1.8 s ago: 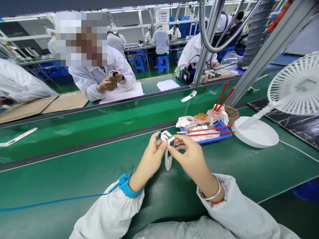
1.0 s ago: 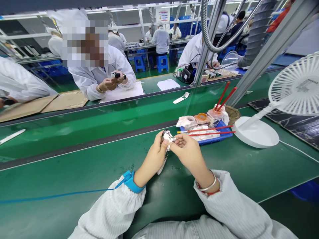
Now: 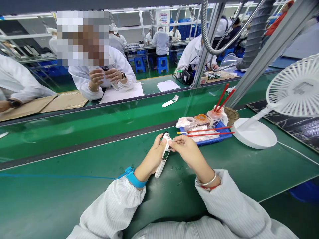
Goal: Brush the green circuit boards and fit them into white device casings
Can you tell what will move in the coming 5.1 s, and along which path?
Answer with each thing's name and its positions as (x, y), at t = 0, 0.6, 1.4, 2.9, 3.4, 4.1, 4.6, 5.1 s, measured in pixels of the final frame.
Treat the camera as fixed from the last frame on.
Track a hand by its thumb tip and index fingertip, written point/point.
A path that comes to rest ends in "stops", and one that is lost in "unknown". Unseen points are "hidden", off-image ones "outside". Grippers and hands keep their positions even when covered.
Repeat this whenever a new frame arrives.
white device casing with wired green circuit board: (163, 155) (161, 154) (158, 163) (156, 171) (160, 167) (163, 155) (163, 144) (149, 115)
left hand: (166, 138)/(168, 135) (161, 134)/(166, 137) (164, 138)/(168, 145) (168, 145)/(169, 147) (161, 141)/(167, 149) (166, 140)/(167, 133) (162, 129)/(162, 124) unknown
right hand: (168, 141)/(172, 141) (171, 143)/(169, 140) (176, 153)/(168, 151) (178, 162)/(172, 162) (172, 160)/(170, 163) (167, 148)/(166, 142) (166, 141)/(167, 132) (189, 114)/(186, 110)

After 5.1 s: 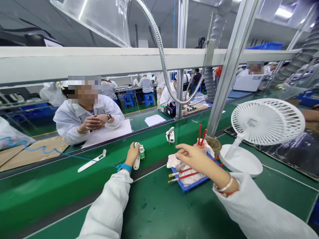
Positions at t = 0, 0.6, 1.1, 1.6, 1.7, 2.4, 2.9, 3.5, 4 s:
white device casing with wired green circuit board: (134, 175) (129, 150) (129, 150) (129, 150) (129, 150) (129, 150) hidden hidden hidden
white device casing with wired green circuit board: (170, 135) (170, 135) (172, 139) (147, 142) (143, 145) (141, 204) (134, 222) (130, 227) (148, 227)
red-handled brush: (194, 173) (195, 175) (197, 168) (199, 164) (197, 165) (231, 169) (232, 184) (235, 158) (199, 176)
right hand: (177, 156)/(174, 151) (198, 169)/(202, 176) (196, 165)/(197, 174) (195, 167)/(191, 166) (193, 167)/(189, 162) (197, 171)/(209, 170) (203, 181)/(219, 181) (213, 160)/(221, 159) (195, 174)/(203, 186)

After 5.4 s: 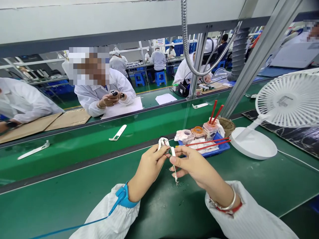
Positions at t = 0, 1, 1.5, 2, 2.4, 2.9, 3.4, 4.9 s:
white device casing with wired green circuit board: (165, 150) (171, 165) (172, 161) (171, 160) (168, 156) (167, 162) (169, 162) (138, 132)
left hand: (167, 154)/(173, 148) (170, 155)/(162, 140) (171, 155)/(167, 140) (169, 154)/(166, 142) (174, 154)/(166, 147) (168, 148)/(165, 148) (171, 148)/(165, 149) (140, 126)/(135, 122)
right hand: (169, 157)/(170, 153) (168, 158)/(174, 153) (169, 156)/(174, 153) (168, 154)/(175, 153) (173, 159)/(172, 156) (169, 163)/(171, 153) (170, 161)/(169, 160) (204, 145)/(205, 152)

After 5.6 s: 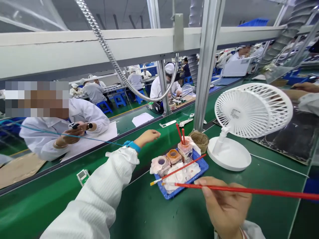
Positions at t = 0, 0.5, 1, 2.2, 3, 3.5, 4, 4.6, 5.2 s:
white device casing with wired green circuit board: (186, 121) (186, 121) (167, 129) hidden hidden hidden hidden hidden hidden
red-handled brush: (242, 190) hidden hidden hidden (165, 160) outside hidden hidden (175, 164)
left hand: (162, 134)/(161, 136) (183, 126)/(183, 127) (158, 126)/(157, 125) outside/(107, 226) outside/(104, 226) (105, 238)/(115, 218) outside/(113, 227) outside/(109, 227) outside/(100, 228)

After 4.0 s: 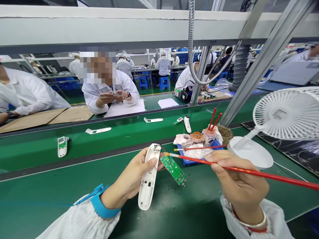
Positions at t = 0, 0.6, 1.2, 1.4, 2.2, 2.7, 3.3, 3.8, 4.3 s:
white device casing with wired green circuit board: (150, 176) (149, 174) (141, 169) (144, 168) (152, 161) (148, 164) (161, 125) (154, 119) (154, 119)
white device casing with wired green circuit board: (187, 124) (187, 124) (187, 124) (187, 124) (187, 124) (187, 124) (187, 124) (147, 127) (143, 135)
red-handled brush: (242, 170) (242, 167) (214, 130) (222, 138) (240, 157) (231, 162) (240, 152) (235, 151) (242, 152)
left hand: (160, 157)/(161, 152) (158, 156)/(159, 152) (152, 156)/(152, 151) (155, 154)/(155, 150) (163, 148)/(162, 146) (162, 152)/(161, 148) (165, 118)/(164, 118) (148, 128)/(142, 122) unknown
right hand: (212, 166)/(220, 165) (220, 161)/(229, 159) (198, 133)/(195, 135) (203, 136)/(199, 137) (217, 153)/(225, 151) (207, 159)/(212, 158) (219, 151)/(224, 151) (218, 153)/(222, 152) (217, 151)/(221, 150)

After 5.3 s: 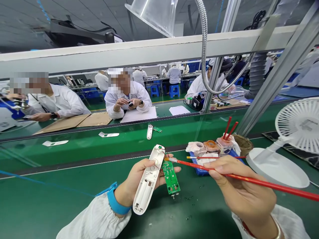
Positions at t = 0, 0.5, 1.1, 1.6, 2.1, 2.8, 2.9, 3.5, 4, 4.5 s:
white device casing with wired green circuit board: (149, 179) (147, 180) (146, 182) (144, 183) (147, 186) (164, 177) (166, 174) (175, 168) (171, 161) (171, 163)
red-handled brush: (242, 178) (241, 185) (236, 201) (236, 203) (229, 163) (222, 164) stops
left hand: (157, 161)/(172, 155) (156, 164)/(172, 157) (156, 163)/(173, 156) (155, 166)/(171, 158) (155, 177)/(163, 156) (169, 164)/(171, 166) (171, 164)/(173, 162) (167, 173)/(176, 157) (165, 171)/(178, 163) (171, 174)/(178, 164)
right hand: (212, 173)/(216, 172) (221, 180)/(225, 180) (246, 208)/(224, 203) (233, 200)/(221, 203) (220, 157)/(226, 163) (201, 164)/(199, 168) (191, 168)/(184, 171) (191, 190)/(180, 180) (175, 192)/(171, 177) (180, 178)/(175, 169)

